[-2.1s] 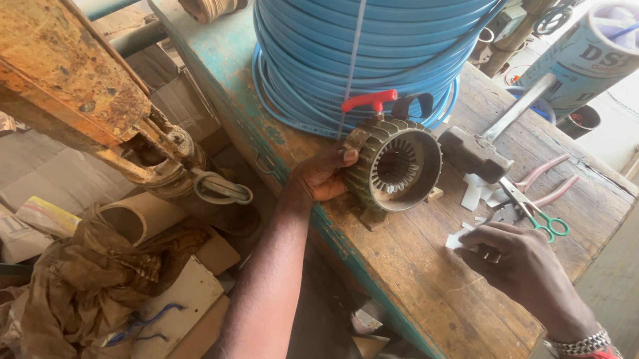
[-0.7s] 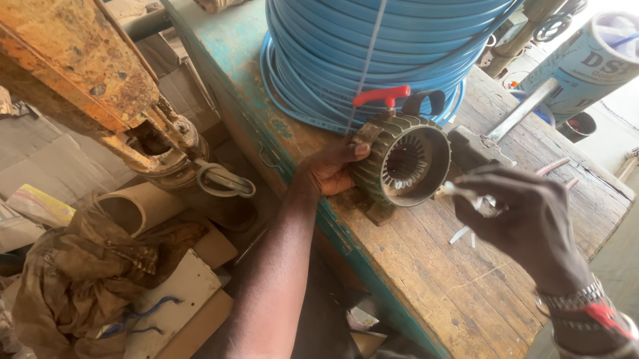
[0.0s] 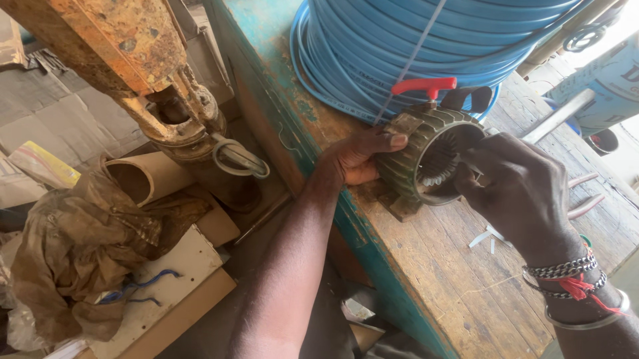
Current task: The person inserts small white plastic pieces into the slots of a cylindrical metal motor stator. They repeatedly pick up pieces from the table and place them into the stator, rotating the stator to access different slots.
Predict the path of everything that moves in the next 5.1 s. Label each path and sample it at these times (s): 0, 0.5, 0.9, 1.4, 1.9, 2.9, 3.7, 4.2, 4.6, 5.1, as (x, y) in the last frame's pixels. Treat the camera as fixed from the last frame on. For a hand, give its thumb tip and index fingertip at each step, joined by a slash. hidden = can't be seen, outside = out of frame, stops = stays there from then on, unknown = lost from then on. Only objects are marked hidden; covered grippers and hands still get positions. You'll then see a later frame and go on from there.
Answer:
right hand: (463, 167)/(462, 159) (461, 165)/(460, 163) (468, 175)/(458, 168) (460, 176)/(460, 166) (469, 173)/(471, 164) (467, 165)/(467, 161) (468, 169)/(466, 157) (470, 165)/(469, 160) (463, 171)/(460, 166) (471, 180)/(453, 158)

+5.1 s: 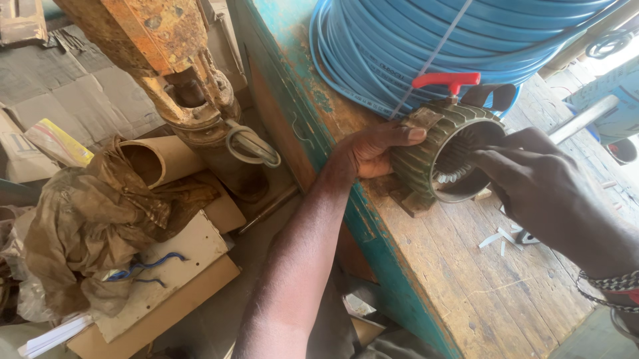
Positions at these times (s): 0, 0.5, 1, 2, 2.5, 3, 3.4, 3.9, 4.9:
small white plastic piece: hidden hidden (494, 151) hidden hidden (442, 151) (442, 151) hidden hidden
right hand: (487, 177)/(471, 154) (497, 172)/(474, 153) (497, 171)/(500, 157) (492, 192)/(499, 167) (485, 195)/(489, 169) (477, 196)/(484, 169) (478, 198)/(480, 170) (573, 191)/(575, 175) (481, 254)/(469, 235)

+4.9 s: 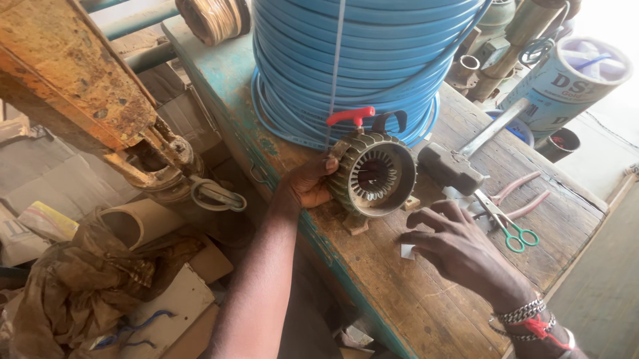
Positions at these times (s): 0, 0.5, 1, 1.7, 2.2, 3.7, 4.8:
small white plastic piece: (407, 250) (410, 249) (404, 251) (406, 198) (414, 200) (413, 196) hidden
right hand: (410, 257)/(397, 242) (408, 258)/(397, 242) (410, 260)/(400, 240) (419, 207)/(415, 193) (412, 210)/(413, 194) (408, 210)/(415, 185) (388, 182)/(386, 169)

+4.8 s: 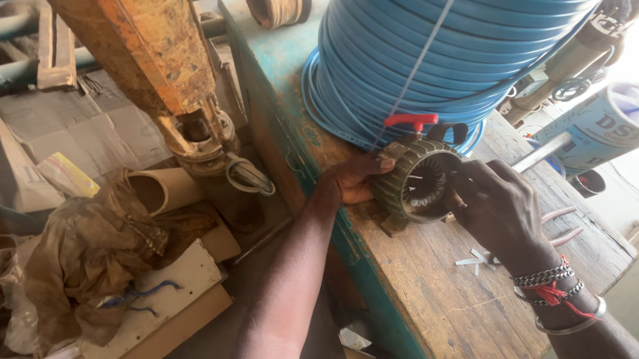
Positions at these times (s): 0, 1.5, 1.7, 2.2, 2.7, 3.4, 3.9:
right hand: (448, 191)/(449, 178) (450, 201)/(438, 191) (451, 200)/(437, 190) (457, 212)/(455, 190) (452, 220)/(454, 192) (452, 220)/(452, 186) (452, 220)/(451, 187)

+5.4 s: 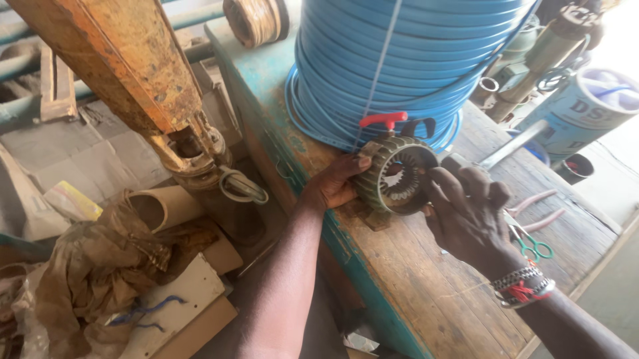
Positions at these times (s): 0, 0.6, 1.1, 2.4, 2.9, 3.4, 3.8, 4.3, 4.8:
cylindrical metal motor stator with red handle: (397, 175) (400, 177) (424, 184) (417, 176) (425, 195) (420, 193) (413, 195) stops
small white plastic piece: hidden hidden hidden hidden hidden (482, 213) (461, 223) (434, 235) (409, 293)
left hand: (366, 158)/(387, 155) (387, 195)/(358, 138) (413, 205)/(405, 144) (396, 197)/(429, 141) (415, 204)/(464, 165) (424, 187)/(442, 159) (446, 187)/(440, 156) (440, 181)/(437, 150) (433, 160)/(433, 145)
right hand: (428, 211)/(425, 177) (457, 240)/(487, 204) (477, 234)/(498, 204) (475, 233)/(478, 219) (477, 230)/(478, 221) (539, 225)/(543, 215) (455, 240)/(449, 223) (436, 253)/(439, 229) (394, 317)/(413, 293)

